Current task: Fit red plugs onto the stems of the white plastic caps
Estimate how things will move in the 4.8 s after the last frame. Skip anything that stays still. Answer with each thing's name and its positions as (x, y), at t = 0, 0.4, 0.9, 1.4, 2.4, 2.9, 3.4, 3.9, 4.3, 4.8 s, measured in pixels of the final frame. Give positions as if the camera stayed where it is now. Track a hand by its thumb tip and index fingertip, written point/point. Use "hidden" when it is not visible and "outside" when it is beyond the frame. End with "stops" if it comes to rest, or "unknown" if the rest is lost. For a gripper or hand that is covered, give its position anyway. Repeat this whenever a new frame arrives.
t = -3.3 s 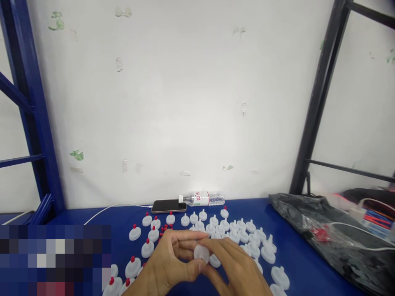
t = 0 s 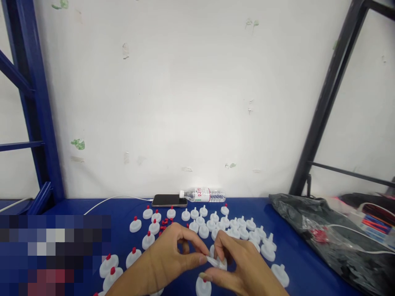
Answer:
white plastic cap: (220, 262) (216, 258) (215, 241) (216, 250) (218, 252) (193, 250) (194, 256) stops
white plastic cap: (238, 286) (238, 286) (238, 286) (238, 286) (238, 286) (238, 286) (240, 287) (232, 287) (227, 265) (212, 252)
left hand: (206, 261)/(210, 261) (205, 254)/(207, 255) (210, 235)/(207, 253) (210, 240)/(202, 265) (205, 251)/(203, 267) (195, 240)/(196, 246) (165, 225)/(168, 233) (160, 240)/(160, 240) (163, 231)/(166, 237) (205, 236)/(203, 240)
right hand: (202, 275)/(223, 262) (207, 273)/(218, 259) (215, 251)/(213, 230) (215, 261)/(212, 243) (212, 262)/(210, 242) (221, 234)/(214, 229) (256, 290)/(239, 286) (251, 295)/(230, 281) (234, 277)/(222, 259) (213, 263)/(206, 247)

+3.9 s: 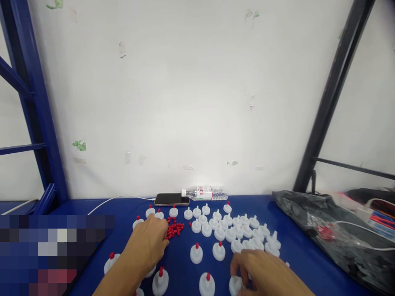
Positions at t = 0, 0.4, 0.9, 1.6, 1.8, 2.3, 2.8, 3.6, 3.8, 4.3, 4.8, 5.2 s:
white plastic cap: (236, 285) (230, 264) (215, 251) (214, 253) (215, 252) (216, 256) (216, 259) (228, 277) (228, 276) (232, 283) stops
white plastic cap: hidden hidden hidden hidden hidden hidden hidden hidden hidden hidden (242, 250) (233, 240)
small red plug: hidden hidden hidden (207, 245) (208, 249) (208, 258) (211, 265) (217, 273) (219, 273) (235, 273) stops
left hand: (162, 239)/(163, 240) (165, 231)/(169, 236) (207, 236)/(206, 239) (207, 247)/(207, 245) (210, 252)/(209, 247) (211, 263)/(226, 243) (219, 274)/(229, 254) (156, 228)/(179, 219) (165, 224)/(179, 223) (166, 237)/(172, 238) (165, 230)/(171, 238) (167, 235)/(172, 240)
right hand: (255, 293)/(233, 280) (238, 276)/(225, 258) (215, 262)/(208, 246) (210, 263)/(209, 242) (211, 262)/(212, 248) (207, 264)/(219, 252) (209, 268)/(220, 256) (231, 293)/(223, 274) (231, 287)/(221, 265) (241, 244)/(236, 248) (245, 245)/(244, 248) (237, 234)/(240, 239)

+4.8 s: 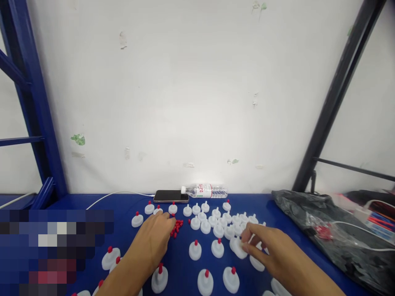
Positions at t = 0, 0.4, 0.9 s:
white plastic cap: (240, 247) (232, 238) (231, 233)
left hand: (164, 226)/(169, 234) (165, 231)/(170, 236) (170, 237)/(173, 236)
right hand: (244, 242)/(242, 245) (236, 232)/(239, 237) (236, 230)/(236, 235)

